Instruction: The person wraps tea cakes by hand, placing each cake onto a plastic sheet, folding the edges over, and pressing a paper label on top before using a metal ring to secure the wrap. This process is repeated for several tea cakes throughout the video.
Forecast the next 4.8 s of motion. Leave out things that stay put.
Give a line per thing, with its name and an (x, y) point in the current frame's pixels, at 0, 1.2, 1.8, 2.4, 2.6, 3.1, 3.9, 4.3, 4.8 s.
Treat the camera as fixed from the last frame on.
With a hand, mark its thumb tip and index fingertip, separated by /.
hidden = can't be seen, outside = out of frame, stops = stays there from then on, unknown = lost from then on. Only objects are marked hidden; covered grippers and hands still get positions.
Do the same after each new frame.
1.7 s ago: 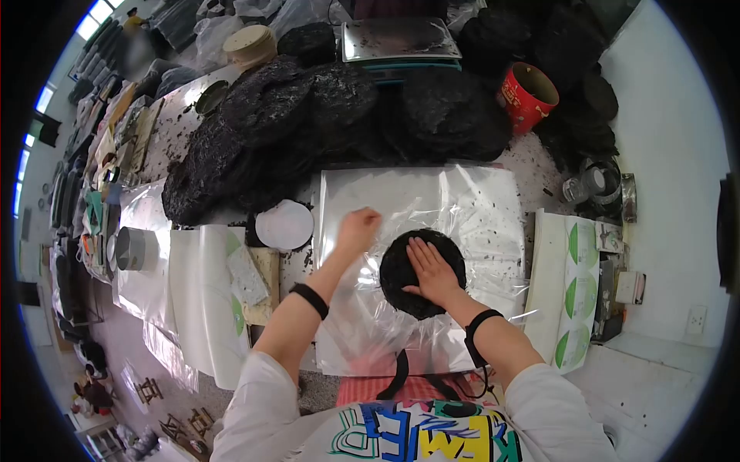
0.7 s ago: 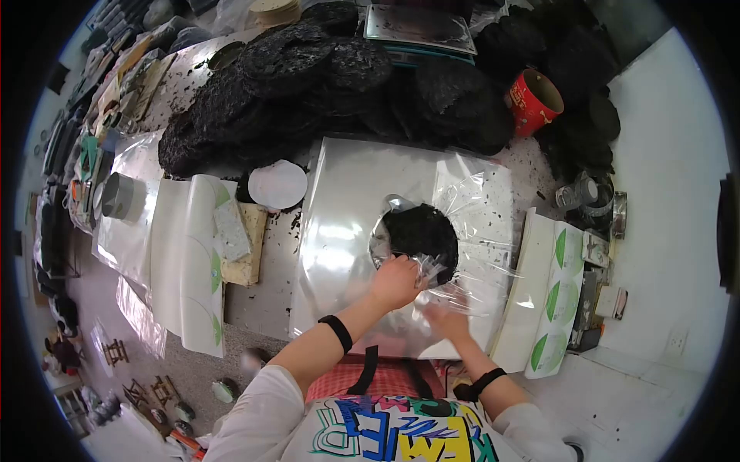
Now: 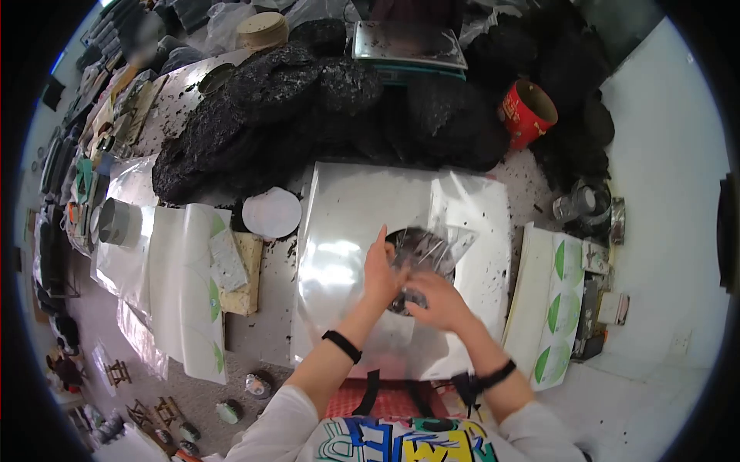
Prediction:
black round tea cake: (419, 266) (415, 268) (415, 287) (411, 287) (384, 272) (403, 287) (406, 298) (415, 322) (302, 405)
clear plastic sheet: (430, 252) (435, 252) (451, 301) (443, 296) (387, 277) hidden hidden (415, 322) (299, 403)
metal ring mold: (407, 278) (407, 278) (407, 278) (407, 278) (407, 278) (407, 278) (405, 295) (357, 336) (385, 280)
round green label: (550, 367) (550, 367) (563, 361) (649, 323) (433, 296) (403, 288) (405, 291) (414, 319) (314, 413)
left hand: (410, 265)/(386, 231) (424, 282)/(432, 252) (413, 303)/(425, 271) (412, 301)/(423, 267) (413, 306)/(419, 279) (395, 329)/(400, 304) (390, 265)/(391, 260) (307, 297)/(302, 290) (343, 266)/(340, 262)
right hand: (422, 300)/(420, 291) (425, 285)/(428, 281) (541, 365)/(546, 363) (614, 340)/(615, 334) (438, 336)/(454, 294) (387, 303)/(401, 268) (376, 310)/(385, 274) (411, 344)/(414, 326) (330, 374)/(324, 359)

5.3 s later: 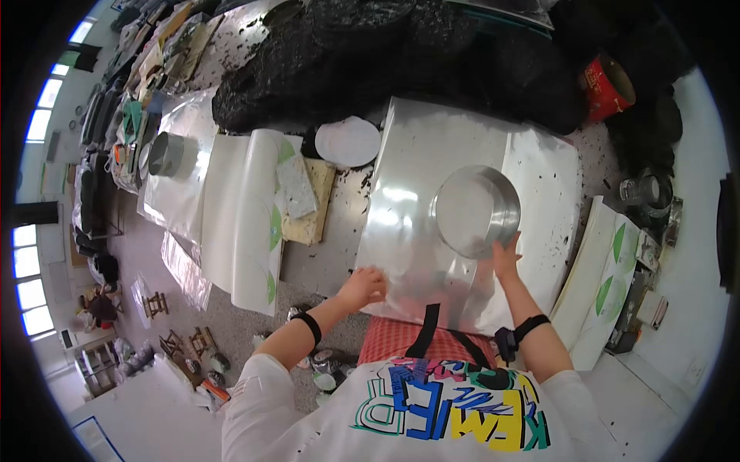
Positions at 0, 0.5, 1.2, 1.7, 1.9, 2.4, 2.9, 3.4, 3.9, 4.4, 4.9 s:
metal ring mold: (476, 211) (501, 228) (464, 292) (483, 212) stops
white paper disc: hidden hidden hidden (351, 141) (351, 141) (349, 131) (348, 127) (494, 200) hidden hidden hidden
black round tea cake: hidden hidden hidden hidden hidden (545, 56) (532, 47) (528, 62) (523, 179) (515, 204) (489, 205)
left hand: (385, 301)/(383, 295) (391, 294)/(396, 289) (411, 259)/(411, 258) (414, 297)/(420, 287) (411, 292)/(416, 283) (365, 156)/(371, 143) (356, 146)/(356, 143) (481, 240)/(490, 231) (440, 183)/(448, 175) (478, 223)/(476, 171) (470, 240)/(484, 192)
right hand: (496, 241)/(515, 229) (527, 255)/(533, 242) (508, 300)/(507, 257) (466, 304)/(467, 288) (465, 335)/(464, 306) (579, 162)/(575, 152) (549, 73)/(558, 79) (543, 68)/(544, 71) (555, 222)/(554, 209) (519, 240)/(544, 199) (479, 241)/(491, 191)

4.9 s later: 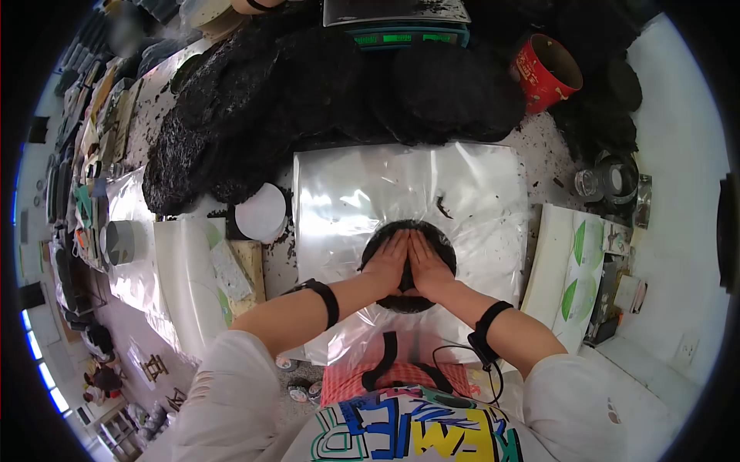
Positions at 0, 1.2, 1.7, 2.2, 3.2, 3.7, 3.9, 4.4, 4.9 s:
clear plastic sheet: (408, 254) (408, 254) (408, 254) (408, 254) (408, 254) (408, 254) (399, 246) (402, 270) (433, 260)
black round tea cake: (453, 83) (448, 78) (414, 274) (412, 274) (407, 267) (407, 265) (407, 263) (406, 269) (411, 266)
left hand: (402, 293)/(409, 241) (428, 317)/(435, 284) (378, 267)/(369, 236) (397, 281)/(384, 241) (418, 295)/(436, 256) (414, 280)/(428, 247) (366, 211)/(359, 195) (369, 345)/(373, 334) (429, 303)/(420, 302)
right hand: (412, 293)/(415, 241) (459, 94)/(460, 102) (466, 273)/(476, 241) (401, 289)/(399, 247) unknown

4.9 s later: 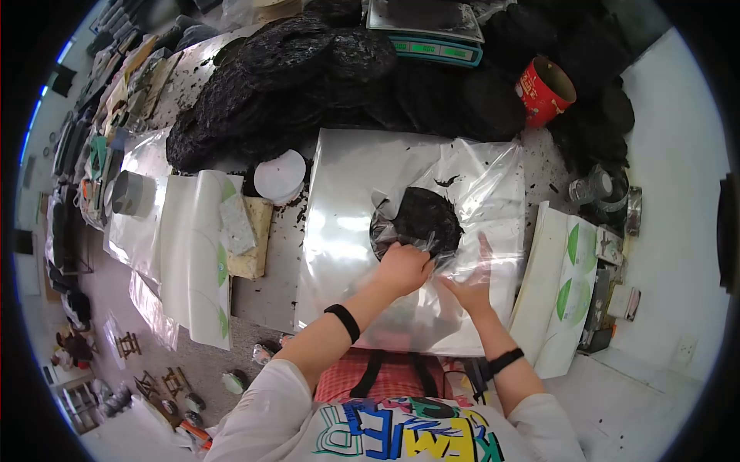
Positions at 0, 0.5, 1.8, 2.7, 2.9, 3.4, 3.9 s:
round green label: (571, 298) (571, 298) (571, 298) (689, 301) (486, 249) (405, 235) (414, 232)
clear plastic sheet: (434, 248) (428, 215) (413, 237) (414, 234) (419, 233) (411, 200) (444, 238)
left hand: (432, 267)/(422, 266) (410, 233)/(402, 197) (421, 243)/(435, 210) (420, 247)/(434, 211) (423, 246)/(434, 214) (403, 269)/(409, 249) (424, 205)/(432, 188)
right hand: (435, 279)/(440, 254) (421, 258)/(423, 251) (515, 289)/(527, 277) (669, 317)/(669, 313) (495, 285)/(513, 249) (397, 243)/(415, 208) (381, 248)/(398, 211)

